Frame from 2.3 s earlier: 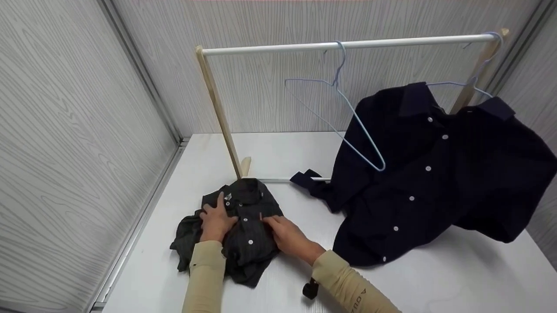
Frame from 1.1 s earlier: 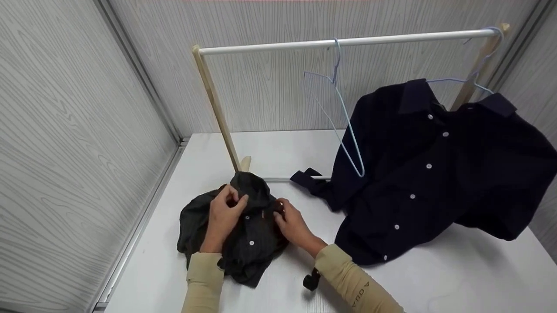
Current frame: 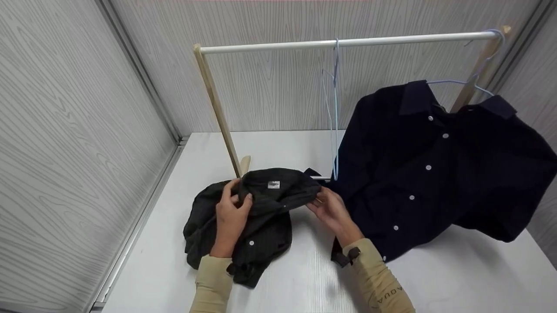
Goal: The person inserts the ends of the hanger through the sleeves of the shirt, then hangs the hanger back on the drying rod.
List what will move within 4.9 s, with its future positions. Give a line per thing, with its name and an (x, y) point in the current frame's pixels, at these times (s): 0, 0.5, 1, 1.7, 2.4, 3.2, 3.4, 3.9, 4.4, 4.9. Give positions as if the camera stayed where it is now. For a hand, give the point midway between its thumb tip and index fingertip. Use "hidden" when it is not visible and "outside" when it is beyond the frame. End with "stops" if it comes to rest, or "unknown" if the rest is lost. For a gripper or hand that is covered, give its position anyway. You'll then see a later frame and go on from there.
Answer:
dark gray button-up shirt: (249, 224) (261, 223) (277, 224) stops
light blue wire hanger: (333, 106) (333, 106) (333, 106) (333, 106) (333, 106) (328, 102) (324, 102) (321, 100) (320, 102) (325, 106)
left hand: (244, 182) (249, 188) (263, 186) (267, 187) (268, 190) (269, 194) stops
right hand: (311, 186) (326, 182) (345, 179) (338, 181) (312, 137) (298, 130) (298, 130) (301, 128) (304, 131) (310, 138)

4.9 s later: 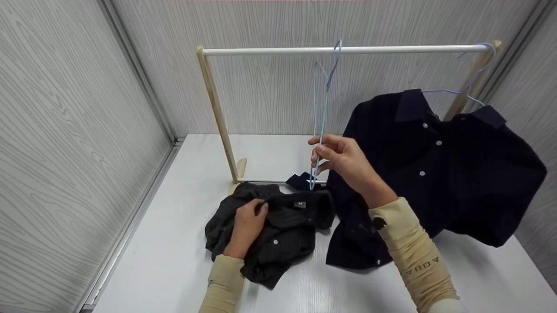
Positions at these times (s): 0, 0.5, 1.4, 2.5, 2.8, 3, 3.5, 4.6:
light blue wire hanger: (324, 110) (322, 124) (326, 160) (341, 182) (326, 188) (321, 189) (313, 188) (284, 184)
left hand: (265, 198) (264, 196) (263, 193) (261, 180) (273, 180) (280, 185) (285, 181) (281, 171)
right hand: (308, 142) (320, 163) (358, 180) (390, 184) (374, 190) (369, 191) (357, 191) (345, 195)

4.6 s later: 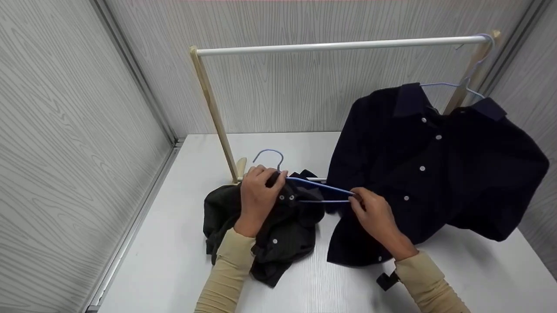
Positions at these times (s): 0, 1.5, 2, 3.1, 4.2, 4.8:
dark gray button-up shirt: (271, 226) (272, 228) (278, 229) (287, 227) (299, 226) (301, 226)
light blue wire hanger: (284, 183) (277, 181) (278, 183) (288, 187) (299, 179) (309, 179)
left hand: (279, 170) (272, 173) (269, 169) (282, 172) (295, 162) (295, 168)
right hand: (344, 192) (342, 189) (351, 186) (350, 175) (317, 167) (316, 175)

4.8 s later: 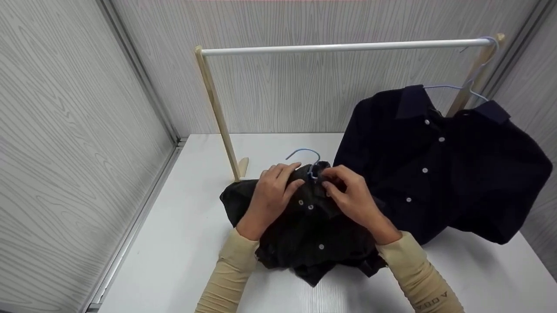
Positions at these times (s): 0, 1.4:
light blue wire hanger: (312, 180) (316, 169)
left hand: (298, 168) (263, 168)
right hand: (318, 175) (351, 175)

